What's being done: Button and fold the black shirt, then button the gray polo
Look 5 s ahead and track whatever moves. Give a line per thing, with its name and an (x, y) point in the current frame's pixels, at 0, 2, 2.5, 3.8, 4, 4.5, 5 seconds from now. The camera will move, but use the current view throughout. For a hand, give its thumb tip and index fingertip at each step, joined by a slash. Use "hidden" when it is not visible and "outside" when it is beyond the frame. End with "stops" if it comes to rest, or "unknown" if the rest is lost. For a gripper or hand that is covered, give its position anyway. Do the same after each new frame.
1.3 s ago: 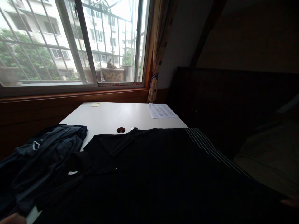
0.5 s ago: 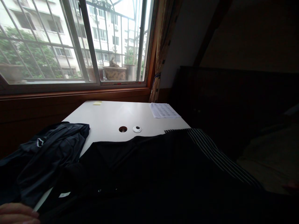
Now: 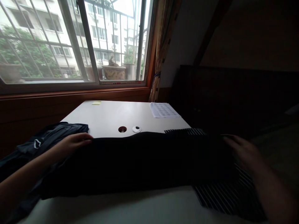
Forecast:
black collared shirt: (147, 165) (144, 181) (148, 179) (145, 179) stops
left hand: (93, 143)/(93, 143) (83, 172)/(88, 166) (104, 164)/(103, 164) (129, 149)/(130, 145) (131, 150)/(131, 150) (128, 150)/(127, 150) (127, 150)/(126, 150)
right hand: (218, 135)/(215, 134) (197, 152)/(194, 146) (198, 146)/(197, 145) (187, 138)/(185, 131) (185, 139)/(183, 135) (189, 140)/(187, 140) (190, 141)/(188, 142)

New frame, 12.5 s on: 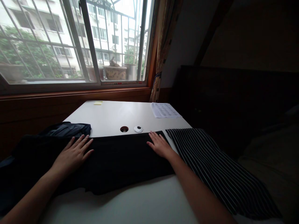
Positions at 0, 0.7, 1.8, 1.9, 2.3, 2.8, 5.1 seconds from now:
black collared shirt: (103, 164) (103, 164) (103, 164) (103, 164) (101, 162) (106, 163) (142, 166)
left hand: (90, 151)/(93, 141) (82, 149)/(85, 138) (113, 180)/(123, 163) (113, 180)/(123, 163) (113, 180)/(123, 163) (109, 174)/(118, 161) (87, 147)/(88, 139)
right hand: (147, 142)/(149, 134) (156, 138)/(159, 131) (162, 141)/(167, 135) (162, 143)/(167, 140) (162, 145)/(160, 143) (171, 141)/(167, 140) (198, 131)/(199, 132)

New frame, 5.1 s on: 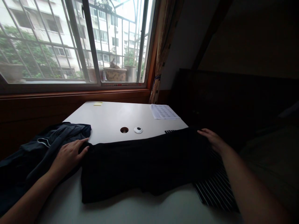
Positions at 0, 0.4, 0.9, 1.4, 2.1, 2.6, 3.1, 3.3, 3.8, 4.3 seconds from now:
black collared shirt: (143, 167) (143, 167) (143, 167) (142, 167) (133, 167) (125, 169) stops
left hand: (88, 147)/(88, 140) (88, 148)/(89, 139) (88, 148)/(89, 139) (88, 148)/(89, 139) (88, 149)/(89, 140) (88, 149)/(89, 140) (87, 149)/(88, 141) (85, 149)/(86, 142) (101, 148)/(105, 142) (121, 142)/(126, 136)
right hand: (197, 132)/(197, 133) (195, 139)/(196, 140) (202, 149)/(201, 137) (202, 153)/(203, 147) (154, 132)/(151, 126) (147, 164)/(145, 156) (161, 183)/(153, 177) (163, 180)/(157, 180) (158, 182)/(155, 183) (133, 177)/(134, 178)

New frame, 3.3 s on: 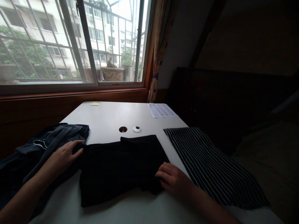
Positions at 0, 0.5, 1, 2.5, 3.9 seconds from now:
black collared shirt: (124, 168) (124, 168) (125, 167) (127, 169) (140, 167)
left hand: (83, 150)/(84, 142) (100, 148)/(103, 142) (120, 141)/(125, 136) (129, 141)/(129, 137) (127, 134)/(128, 134)
right hand: (162, 178)/(156, 178) (158, 180)/(155, 181) (133, 175)/(134, 177) (146, 191)/(145, 180) (219, 156)/(219, 157)

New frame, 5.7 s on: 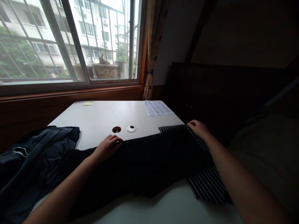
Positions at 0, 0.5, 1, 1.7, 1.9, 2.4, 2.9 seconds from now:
black collared shirt: (138, 167) (137, 168) (134, 166) (133, 158) (134, 157) (134, 162) (134, 165)
left hand: (121, 144)/(123, 142) (119, 142)/(119, 144) (117, 140)/(118, 142) (142, 179)/(144, 178) (140, 168)/(141, 170) (136, 194)/(143, 182) (85, 194)/(96, 187)
right hand: (188, 124)/(188, 126) (186, 133)/(187, 128) (190, 139)/(190, 136) (205, 165)/(200, 159) (207, 165)/(201, 159) (210, 161)/(204, 157) (214, 156)/(207, 153)

